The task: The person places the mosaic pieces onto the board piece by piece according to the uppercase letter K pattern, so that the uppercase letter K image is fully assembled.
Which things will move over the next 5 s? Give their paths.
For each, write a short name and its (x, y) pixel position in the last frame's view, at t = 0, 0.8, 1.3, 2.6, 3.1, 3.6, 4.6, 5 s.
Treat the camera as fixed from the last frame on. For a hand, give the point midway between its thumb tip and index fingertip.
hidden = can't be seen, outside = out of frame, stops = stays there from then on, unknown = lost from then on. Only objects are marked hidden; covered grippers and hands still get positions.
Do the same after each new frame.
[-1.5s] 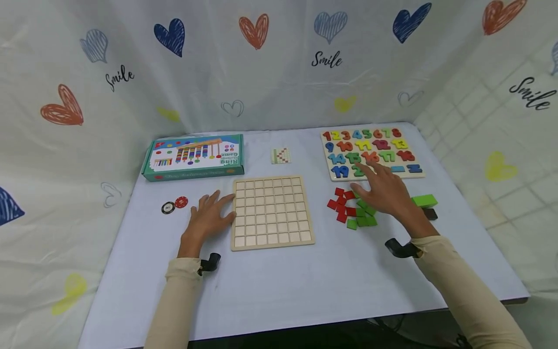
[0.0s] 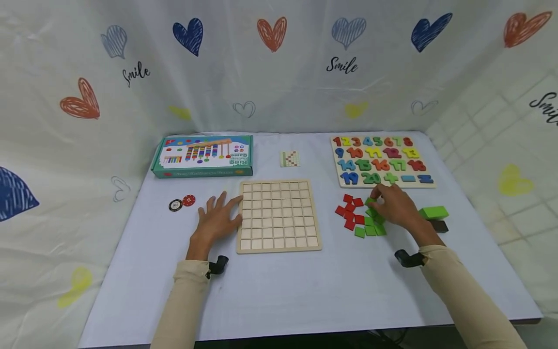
green square mosaic tile: (370, 203) (295, 188) (261, 185) (257, 187) stops
right hand: (378, 203) (301, 186) (269, 182) (264, 187) (264, 185) (292, 182) (380, 214) (379, 213)

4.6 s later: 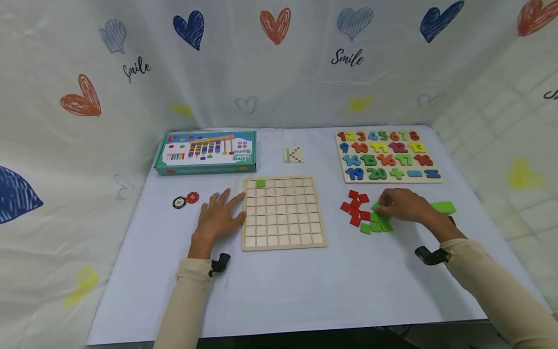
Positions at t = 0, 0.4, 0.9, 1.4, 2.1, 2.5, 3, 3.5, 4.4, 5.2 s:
green square mosaic tile: (377, 207) (376, 207) (377, 208) (377, 207) (370, 200) (332, 194) (276, 192) (260, 192) stops
right hand: (386, 210) (385, 209) (386, 210) (386, 211) (378, 201) (341, 193) (286, 190) (269, 191) (269, 193) (329, 195)

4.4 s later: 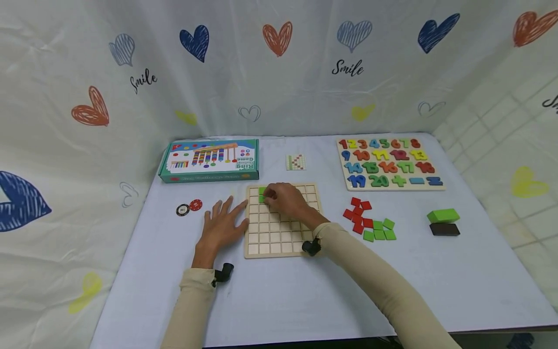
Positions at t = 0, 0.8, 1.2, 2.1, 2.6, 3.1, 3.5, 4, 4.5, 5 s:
green square mosaic tile: (388, 224) (388, 224) (388, 224) (387, 223) (388, 222) (380, 213) (342, 203) (291, 208) (263, 208) (263, 207)
right hand: (271, 199) (331, 201) (378, 216) (395, 227) (396, 225) (388, 214) (350, 206) (300, 207) (273, 208) (270, 210)

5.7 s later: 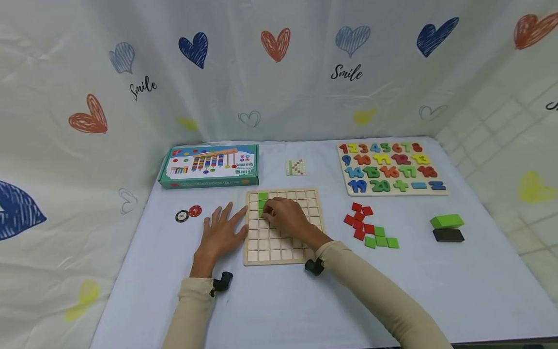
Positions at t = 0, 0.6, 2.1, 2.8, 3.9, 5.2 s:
green square mosaic tile: (379, 231) (379, 231) (379, 231) (379, 232) (361, 219) (261, 222)
right hand: (270, 216) (279, 211) (388, 237) (388, 237) (371, 219) (269, 224)

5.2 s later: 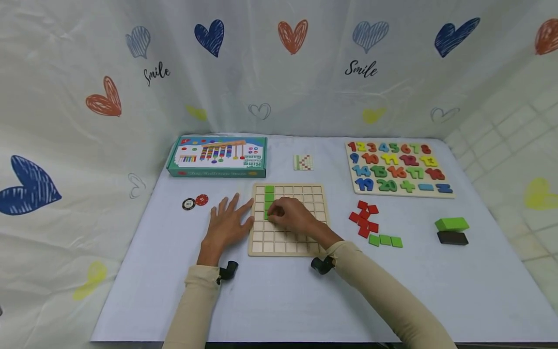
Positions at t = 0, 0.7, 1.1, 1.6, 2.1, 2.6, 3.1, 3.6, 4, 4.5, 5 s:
green square mosaic tile: (397, 241) (397, 241) (397, 241) (397, 241) (395, 242) (396, 240) (397, 240) (396, 239) (396, 239) (366, 221) (300, 216)
right hand: (276, 217) (279, 217) (299, 212) (376, 222) (399, 244) (405, 243) (405, 244) (406, 241) (406, 240) (377, 221) (310, 216)

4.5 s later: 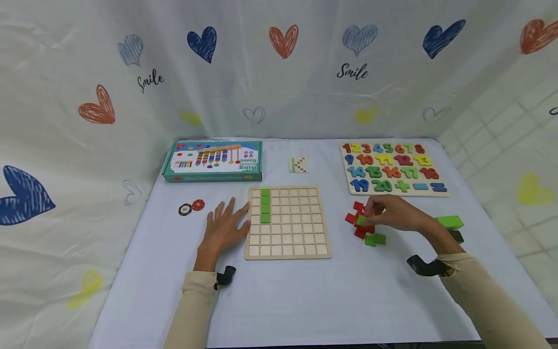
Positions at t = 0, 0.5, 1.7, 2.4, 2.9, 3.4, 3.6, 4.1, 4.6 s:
green square mosaic tile: (362, 221) (296, 218) (263, 227) stops
right hand: (372, 221) (306, 217) (270, 231) (285, 222) (362, 217) (387, 237) stops

